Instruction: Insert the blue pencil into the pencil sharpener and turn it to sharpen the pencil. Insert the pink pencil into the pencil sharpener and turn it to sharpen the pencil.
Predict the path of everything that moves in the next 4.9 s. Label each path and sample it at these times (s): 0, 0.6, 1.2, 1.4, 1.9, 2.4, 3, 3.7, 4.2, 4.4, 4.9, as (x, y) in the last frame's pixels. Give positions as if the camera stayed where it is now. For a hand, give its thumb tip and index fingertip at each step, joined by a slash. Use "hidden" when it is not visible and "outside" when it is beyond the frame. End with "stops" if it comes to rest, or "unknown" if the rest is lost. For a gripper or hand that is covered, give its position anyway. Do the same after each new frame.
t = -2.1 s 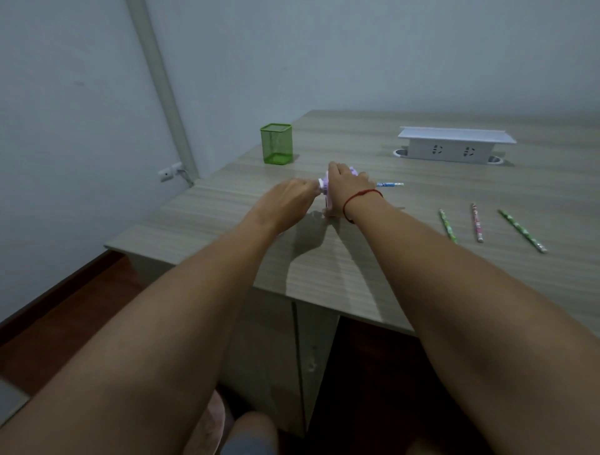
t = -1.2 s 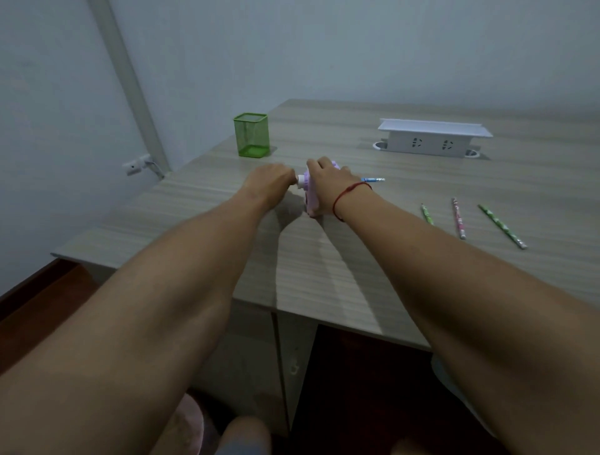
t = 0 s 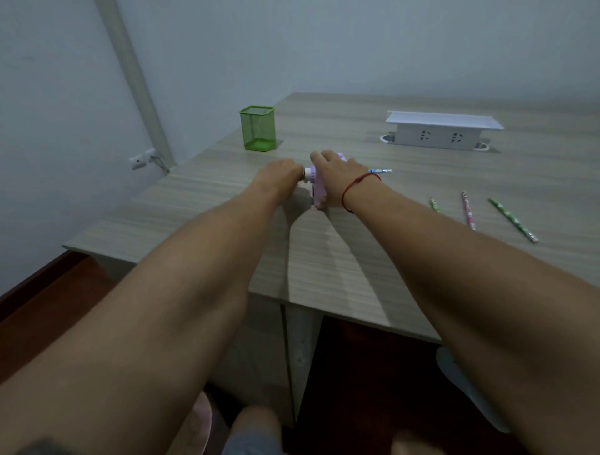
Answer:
pink hand-crank pencil sharpener: (322, 181) (320, 181) (320, 179) (321, 179) (321, 175) (329, 178) (329, 191) (331, 193) (331, 194) (331, 193) (361, 201)
blue patterned pencil: (375, 171) (375, 171) (375, 171) (375, 171) (375, 171) hidden hidden (358, 189) (383, 201) (413, 192) (419, 200)
left hand: (290, 172)/(292, 171) (298, 200)/(295, 201) (298, 147)/(293, 150) (298, 184)/(300, 181) (300, 183)/(297, 183) (296, 189)/(296, 189) (325, 160)/(325, 175) (325, 164)/(323, 181) (328, 163)/(327, 182) (329, 163)/(327, 180) (355, 169)/(354, 181)
right hand: (319, 204)/(316, 164) (316, 202)/(318, 163) (316, 204)/(318, 162) (314, 202)/(318, 163) (318, 197)/(318, 160) (364, 169)/(355, 165) (353, 176)/(350, 172) (371, 170)/(365, 169) (399, 180)/(391, 176) (424, 193)/(422, 185) (418, 200)/(420, 194)

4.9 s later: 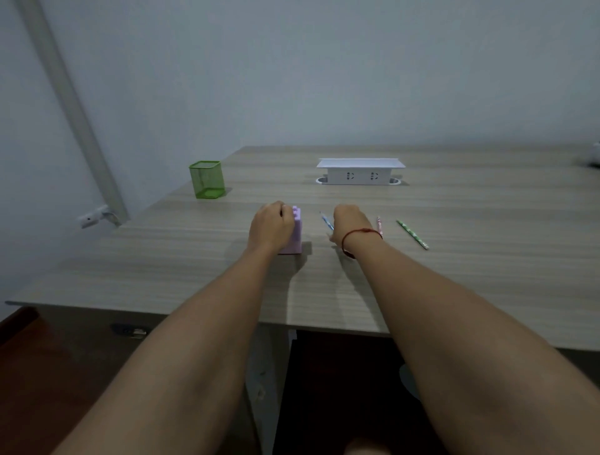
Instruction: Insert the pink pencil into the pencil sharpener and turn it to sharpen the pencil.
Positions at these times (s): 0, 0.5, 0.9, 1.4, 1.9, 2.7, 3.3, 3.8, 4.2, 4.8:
pink hand-crank pencil sharpener: (292, 232) (291, 231) (293, 231) (292, 231) (291, 230) (292, 230) (292, 231) (268, 233) (264, 236) (265, 230)
blue patterned pencil: (330, 225) (328, 236) (332, 243) stops
pink patterned pencil: (380, 227) (380, 227) (372, 222) (362, 216) (326, 226) (318, 224) (306, 225) (298, 222) stops
left hand: (282, 206)/(285, 216) (281, 205)/(283, 217) (280, 205)/(283, 217) (281, 206)/(283, 219) (279, 205)/(282, 218) (281, 205)/(284, 218) (284, 204)/(283, 214) (246, 200)/(254, 209) (240, 244)/(248, 234) (246, 244)/(244, 242)
right hand: (336, 226)/(338, 221) (339, 231)/(338, 228) (392, 228)/(386, 224) (376, 219)/(373, 215) (358, 226)/(343, 224) (337, 219)/(330, 220) (329, 222)/(322, 234) (306, 214)/(291, 202) (277, 251)/(255, 206) (258, 246)/(258, 214)

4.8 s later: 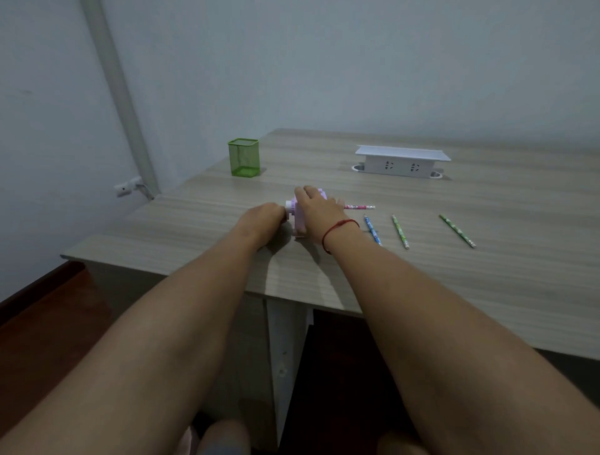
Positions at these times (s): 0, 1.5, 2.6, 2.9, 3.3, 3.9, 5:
left hand: (283, 224)/(282, 222) (283, 221)/(282, 219) (282, 215)/(281, 215) (278, 181)/(277, 186) (277, 209)/(285, 208) (282, 220)/(279, 221) (273, 210)/(287, 203)

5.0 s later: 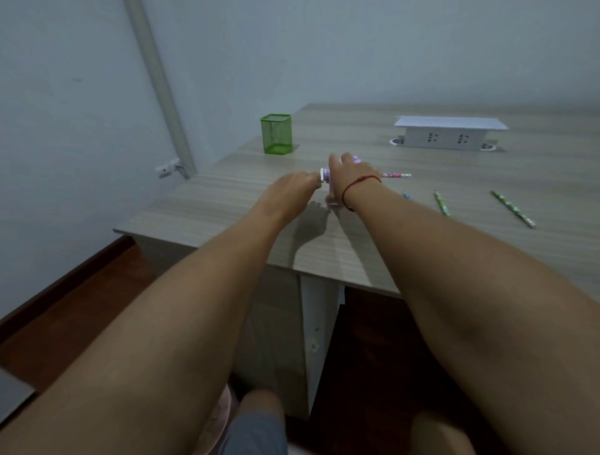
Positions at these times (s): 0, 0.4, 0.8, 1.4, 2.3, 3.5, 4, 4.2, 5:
left hand: (307, 186)/(322, 178) (315, 198)/(315, 199) (316, 190)/(318, 187) (309, 150)/(312, 153) (316, 181)/(315, 180) (316, 192)/(316, 195) (309, 152)/(313, 154) (312, 148)/(314, 149) (318, 187)/(316, 186)
right hand: (329, 199)/(336, 164) (327, 197)/(335, 161) (325, 192)/(333, 161) (329, 185)/(335, 158) (323, 191)/(334, 158) (326, 188)/(334, 159) (335, 193)/(335, 159) stops

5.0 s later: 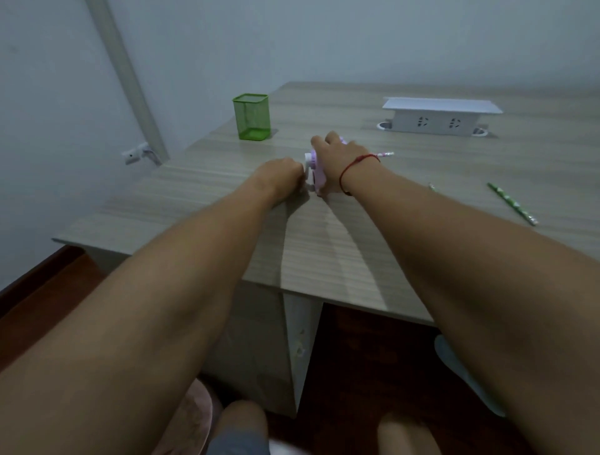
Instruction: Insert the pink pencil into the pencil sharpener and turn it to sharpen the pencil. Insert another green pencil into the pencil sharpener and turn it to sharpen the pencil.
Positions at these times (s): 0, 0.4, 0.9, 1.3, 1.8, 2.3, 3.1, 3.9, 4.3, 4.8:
pink hand-crank pencil sharpener: (322, 167) (324, 167) (324, 166) (322, 165) (330, 163) (326, 176) (334, 178) (359, 185) stops
pink patterned pencil: (381, 155) (381, 155) (381, 155) (381, 155) hidden hidden (394, 171) (413, 197) (417, 209) (417, 209)
green patterned pencil: (513, 204) (513, 204) (513, 204) (513, 204) (513, 204) (513, 204) (513, 204) (513, 204) (513, 204) (480, 194)
left hand: (301, 181)/(299, 179) (287, 137)/(289, 140) (303, 171)/(302, 168) (302, 175)/(298, 174) (298, 171)/(296, 167) (323, 143)/(322, 162) (329, 151)/(330, 157) (350, 158)/(354, 161) stops
right hand: (321, 192)/(319, 150) (320, 193)/(320, 147) (316, 192)/(319, 148) (318, 188)/(317, 147) (362, 146)/(356, 141) (356, 161)/(350, 161) (411, 181)/(409, 171) (419, 189)/(428, 188) (441, 188)/(438, 185) (494, 208)/(506, 189)

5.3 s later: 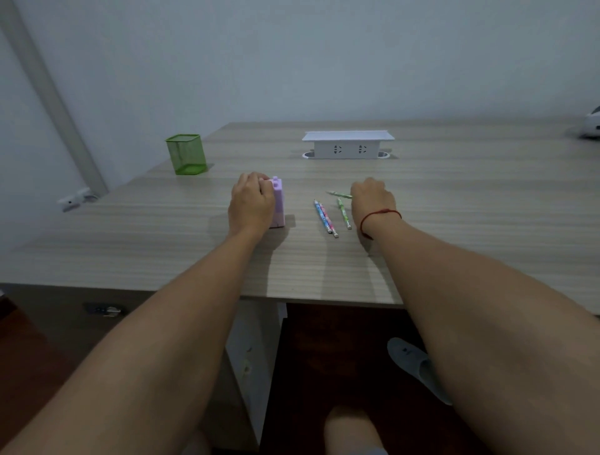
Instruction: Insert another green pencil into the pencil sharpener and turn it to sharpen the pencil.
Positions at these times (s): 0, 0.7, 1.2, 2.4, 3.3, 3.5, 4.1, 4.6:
pink hand-crank pencil sharpener: (275, 203) (275, 203) (276, 203) (261, 205) (262, 201) (262, 199) stops
green patterned pencil: (347, 196) (297, 194) hidden (307, 189) stops
left hand: (259, 179)/(266, 183) (261, 179)/(269, 182) (262, 178)/(267, 182) (237, 220)/(242, 222) (240, 220)/(242, 222) (237, 211)/(241, 204) (227, 178)/(230, 182) (238, 223)/(240, 223)
right hand: (366, 193)/(359, 187) (316, 189)/(308, 186) (290, 186)/(290, 191) (256, 221)/(253, 177) (252, 223)/(255, 187) (253, 224)/(251, 183) (257, 215)/(254, 182) (254, 215)/(254, 181)

